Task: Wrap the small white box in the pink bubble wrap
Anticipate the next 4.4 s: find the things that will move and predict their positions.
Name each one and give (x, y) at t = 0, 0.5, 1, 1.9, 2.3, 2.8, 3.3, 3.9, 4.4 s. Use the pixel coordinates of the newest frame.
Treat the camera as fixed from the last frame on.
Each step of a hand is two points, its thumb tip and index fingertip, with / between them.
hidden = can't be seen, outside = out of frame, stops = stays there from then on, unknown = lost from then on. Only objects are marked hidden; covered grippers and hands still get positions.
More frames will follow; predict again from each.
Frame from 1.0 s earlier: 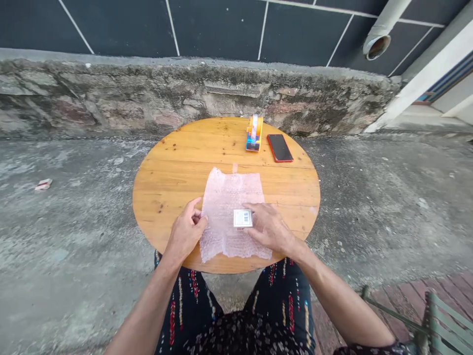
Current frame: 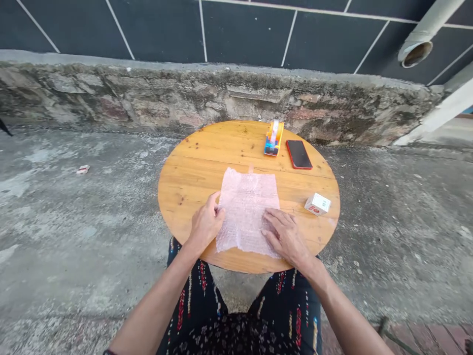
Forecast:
left hand: (222, 209)/(220, 194) (225, 203)/(224, 190) (231, 230)/(237, 224) (239, 205)/(246, 198) (237, 205)/(245, 197) (238, 206)/(245, 198) (234, 203)/(241, 199) (234, 203)/(241, 198) (247, 195)/(253, 189)
right hand: (265, 230)/(261, 217) (268, 225)/(266, 211) (268, 235)/(265, 217) (265, 209)/(263, 197) (250, 216)/(246, 203) (259, 211)/(255, 206) (263, 214)/(259, 206) (249, 193)/(248, 182) (255, 192)/(254, 183)

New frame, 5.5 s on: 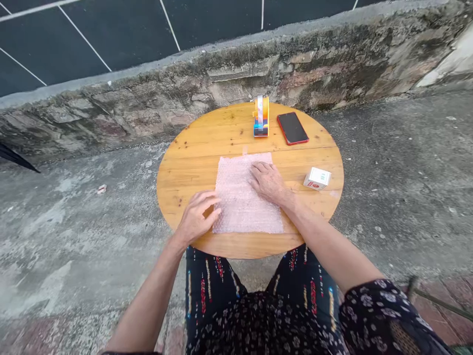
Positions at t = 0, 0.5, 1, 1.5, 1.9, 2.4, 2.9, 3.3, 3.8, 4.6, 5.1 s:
left hand: (219, 209)/(223, 203) (241, 206)/(243, 197) (241, 206)/(243, 196) (241, 206)/(242, 196) (240, 206)/(242, 197) (240, 207)/(241, 196) (240, 206)/(241, 195) (222, 219)/(223, 208) (233, 241)/(235, 232) (229, 239)/(233, 231) (222, 235)/(228, 230)
right hand: (250, 181)/(249, 171) (253, 180)/(250, 169) (259, 208)/(253, 193) (258, 223)/(247, 213) (287, 220)/(280, 212) (266, 186)/(262, 177) (298, 226)/(291, 218) (305, 283)/(297, 277) (269, 253)/(267, 233) (272, 248)/(269, 231) (277, 247)/(273, 232)

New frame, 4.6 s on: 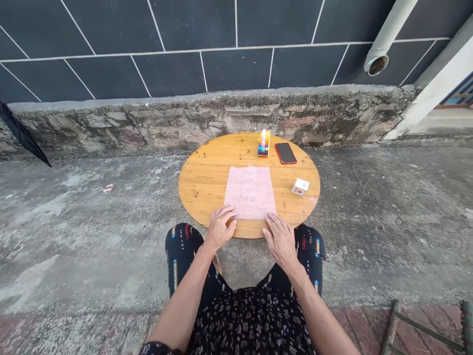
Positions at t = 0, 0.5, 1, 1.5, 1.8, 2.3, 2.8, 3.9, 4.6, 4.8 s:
small white box: (300, 187) (300, 187) (300, 187) (300, 190) (278, 200) (246, 220) (242, 223) (264, 209) (248, 187) (247, 186)
left hand: (234, 220)/(237, 215) (229, 217)/(234, 214) (232, 217)/(235, 214) (232, 218)/(235, 213) (241, 221)/(238, 205) (239, 223)/(238, 209) (230, 217)/(242, 218) (242, 216)/(245, 211) (238, 209)/(241, 207) (237, 208)/(241, 206)
right hand: (265, 228)/(264, 217) (269, 229)/(267, 219) (309, 206)/(311, 193) (300, 193)/(303, 182) (289, 196)/(278, 194) (260, 211)/(246, 215) (255, 231)/(254, 214) (267, 219)/(269, 200) (253, 191)/(246, 180) (253, 191)/(246, 179)

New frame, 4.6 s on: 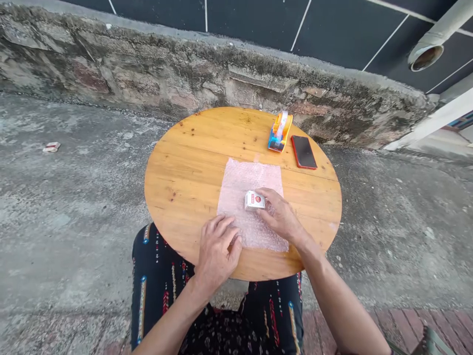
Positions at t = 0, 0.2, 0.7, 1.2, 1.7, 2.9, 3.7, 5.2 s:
pink bubble wrap sheet: (252, 204) (252, 204) (252, 204) (252, 204) (252, 204) (256, 190) (255, 198) (258, 193)
left hand: (236, 236)/(241, 233) (236, 235)/(241, 232) (237, 236)/(241, 233) (236, 237)/(240, 234) (248, 245)/(253, 231) (255, 204)/(259, 205) (255, 217)/(261, 218) (261, 199)/(261, 201)
right hand: (261, 210)/(255, 191) (261, 208)/(255, 190) (261, 208)/(254, 192) (273, 246)/(267, 241) (270, 241)/(265, 245) (268, 201)/(258, 193) (265, 209)/(258, 192) (278, 200)/(273, 189)

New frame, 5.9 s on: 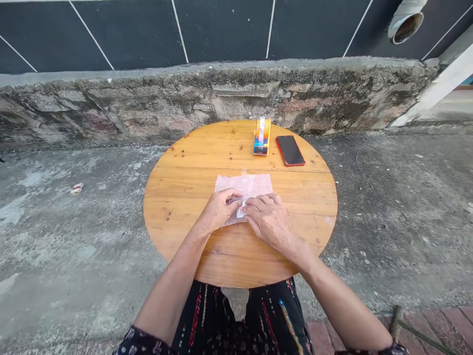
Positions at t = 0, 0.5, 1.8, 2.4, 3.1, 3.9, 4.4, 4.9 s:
left hand: (241, 203)/(244, 198) (204, 213)/(201, 208) (235, 213)/(233, 211) (236, 213)/(233, 213) (237, 208)/(237, 208) (237, 220)/(249, 219) (240, 225)/(252, 216) (240, 223)/(252, 222)
right hand: (248, 214)/(243, 215) (248, 214)/(245, 215) (247, 213)/(246, 215) (246, 214)/(246, 215) (245, 214)/(246, 215) (249, 214)/(245, 202) (256, 216)/(245, 214) (286, 215)/(286, 208)

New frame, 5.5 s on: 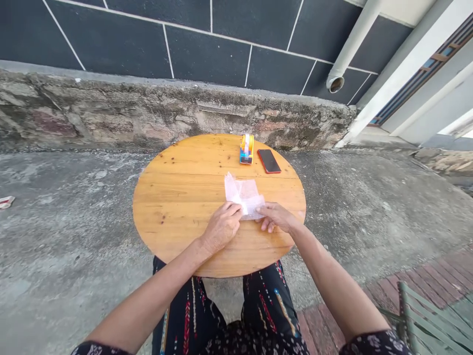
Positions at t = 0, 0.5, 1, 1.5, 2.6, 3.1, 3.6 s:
right hand: (256, 210)/(255, 213) (251, 211)/(258, 214) (251, 211)/(255, 213) (252, 212)/(247, 211) (247, 208)/(242, 200) (252, 207)/(241, 199) (246, 211)/(236, 202)

